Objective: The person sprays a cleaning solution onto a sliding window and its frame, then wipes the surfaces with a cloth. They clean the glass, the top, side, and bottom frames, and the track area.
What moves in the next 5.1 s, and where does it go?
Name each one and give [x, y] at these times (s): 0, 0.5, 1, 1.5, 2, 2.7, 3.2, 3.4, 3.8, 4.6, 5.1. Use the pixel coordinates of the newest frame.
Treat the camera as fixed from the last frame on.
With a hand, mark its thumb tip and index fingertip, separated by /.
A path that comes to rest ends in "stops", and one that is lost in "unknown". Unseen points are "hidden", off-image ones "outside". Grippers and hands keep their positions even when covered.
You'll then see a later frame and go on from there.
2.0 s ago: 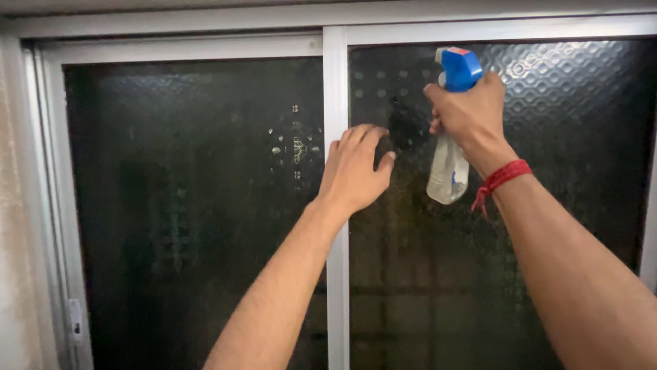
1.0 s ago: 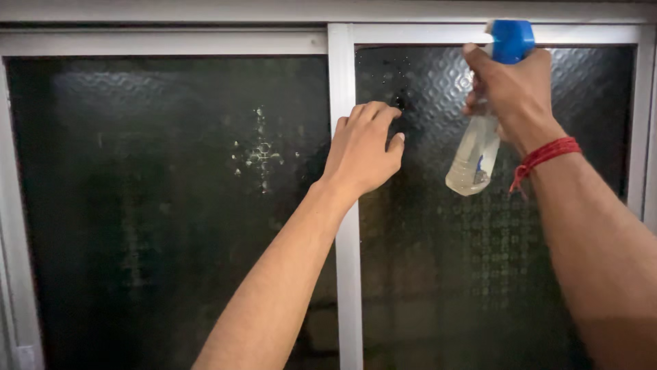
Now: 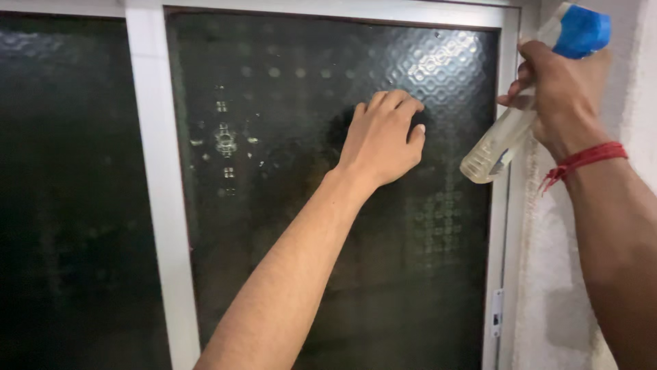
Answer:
clear spray bottle with blue trigger head: [529, 105] [539, 116] [515, 154] [477, 191] [406, 212] [325, 300] [320, 353] [337, 354] [366, 329] [529, 292] [605, 279]
left hand: [420, 128]/[417, 110] [433, 142]/[432, 125] [418, 167]/[416, 152] [391, 199]/[391, 183] [326, 219]/[327, 198] [257, 283]/[258, 260] [303, 338]/[292, 290] [332, 364]/[320, 305] outside/[346, 300] [505, 341]/[503, 297] [573, 316]/[562, 272]
right hand: [522, 46]/[531, 53] [533, 58]/[540, 69] [501, 112]/[513, 108] [458, 144]/[473, 133] [383, 160]/[395, 147] [297, 250]/[303, 251] [309, 268]/[305, 288] [309, 273]/[322, 302] [336, 262]/[353, 249] [501, 235]/[516, 224] [575, 220]/[592, 210]

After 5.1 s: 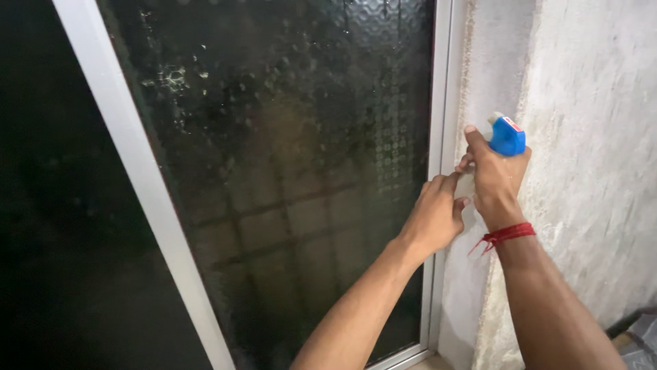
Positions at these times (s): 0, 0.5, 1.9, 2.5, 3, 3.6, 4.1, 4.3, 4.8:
clear spray bottle with blue trigger head: [485, 173] [471, 162] [483, 223] [425, 248] [347, 254] [297, 279] [300, 303] [305, 322] [335, 318]
left hand: [462, 202]/[459, 171] [460, 190]/[447, 158] [468, 252]/[466, 224] [413, 276]/[408, 248] [336, 288]/[328, 259] [295, 313]/[286, 282] [298, 344]/[286, 310] [305, 360]/[296, 325] [331, 360]/[322, 325]
right hand: [468, 129]/[484, 119] [450, 120]/[457, 116] [473, 190]/[485, 182] [410, 215]/[415, 221] [330, 221]/[332, 230] [289, 217]/[278, 247] [289, 246]/[287, 278] [295, 261]/[284, 281] [337, 263]/[328, 283]

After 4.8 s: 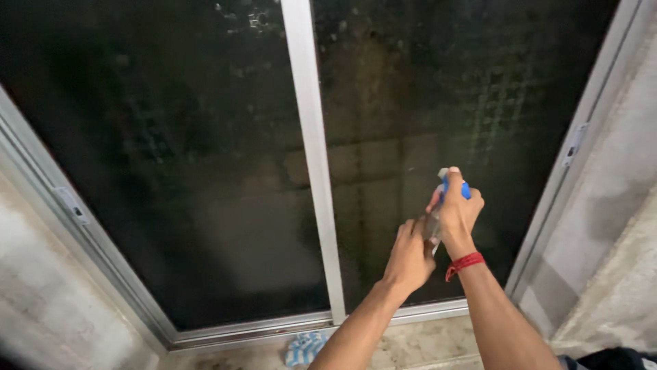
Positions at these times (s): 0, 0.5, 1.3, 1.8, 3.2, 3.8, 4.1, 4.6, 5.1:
clear spray bottle with blue trigger head: [438, 214] [493, 214] [561, 209] [548, 214] [369, 277] [372, 295] stops
blue and white striped cloth: [306, 347] [306, 347] [306, 347] [306, 347] [306, 347] [313, 326] [340, 323] [401, 257] [453, 224]
left hand: [429, 244]/[426, 217] [480, 247]/[481, 222] [532, 235]/[538, 210] [531, 244]/[534, 215] [345, 299]/[346, 292] [320, 322]/[318, 300] [336, 314]/[336, 313] [385, 231]/[389, 228] [446, 216]/[448, 213]
right hand: [453, 166]/[439, 183] [512, 166]/[492, 185] [568, 159]/[557, 188] [544, 170]/[540, 189] [362, 277]/[371, 274] [365, 297]/[374, 289] [411, 294]/[389, 292] [402, 244]/[401, 238] [488, 190]/[492, 177]

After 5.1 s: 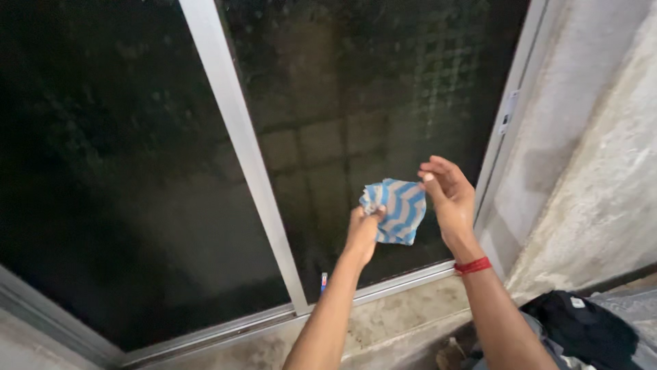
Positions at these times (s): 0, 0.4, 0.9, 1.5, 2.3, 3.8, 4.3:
blue and white striped cloth: [396, 211] [444, 201] [445, 188] [410, 194] [442, 192] [428, 102] [494, 18]
left hand: [386, 205]/[389, 201] [449, 221]/[458, 214] [442, 185]/[454, 173] [387, 174]/[398, 180] [444, 155]/[461, 152] [395, 57]/[399, 65] [471, 2]/outside
right hand: [427, 177]/[430, 161] [494, 143]/[486, 127] [477, 188]/[472, 135] [446, 195]/[439, 191] [452, 134]/[455, 98] [428, 106]/[431, 77] [487, 14]/outside

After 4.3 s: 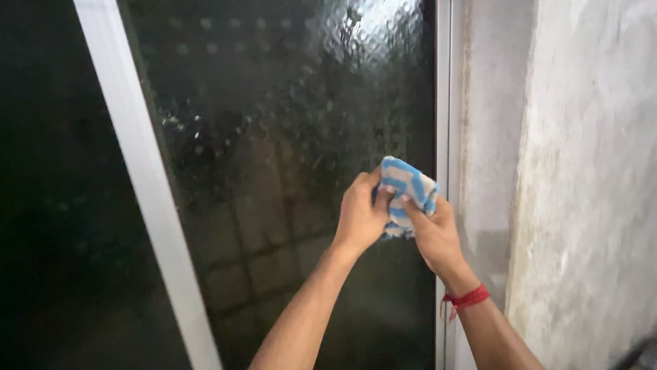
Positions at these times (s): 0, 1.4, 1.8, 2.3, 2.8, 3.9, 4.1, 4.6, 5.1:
blue and white striped cloth: [406, 195] [361, 60] outside outside outside outside outside outside outside
left hand: [389, 188]/[388, 168] [314, 34]/[312, 16] [207, 10]/outside [205, 12]/outside [197, 4]/outside [191, 2]/outside [190, 7]/outside [187, 5]/outside outside
right hand: [402, 195]/[397, 184] [366, 57]/[373, 30] outside outside outside [229, 7]/outside [297, 15]/outside outside outside

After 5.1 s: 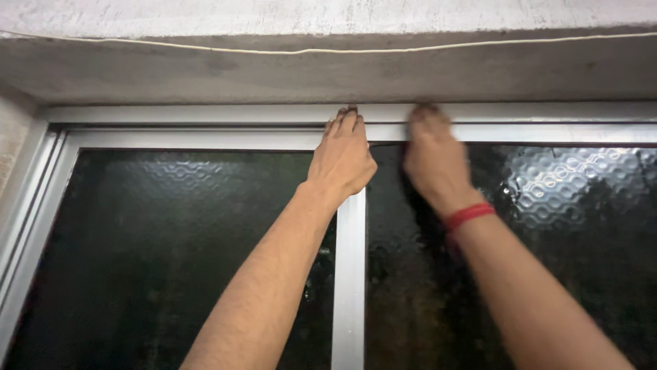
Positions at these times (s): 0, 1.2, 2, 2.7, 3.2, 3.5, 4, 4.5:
blue and white striped cloth: [423, 121] [457, 114] [430, 122] [479, 117] [437, 116] [553, 114] [573, 113] [500, 113]
left hand: [361, 146]/[356, 116] [376, 153]/[366, 119] [387, 152]/[389, 110] [401, 152]/[409, 112] [407, 148]/[414, 117] [407, 153]/[412, 125] [425, 149]/[431, 108] [435, 148]/[441, 103]
right hand: [420, 139]/[414, 116] [460, 128]/[457, 110] [441, 145]/[435, 122] [494, 137]/[479, 111] [453, 141]/[436, 119] [541, 142]/[542, 129] [580, 135]/[573, 113] [512, 129]/[493, 111]

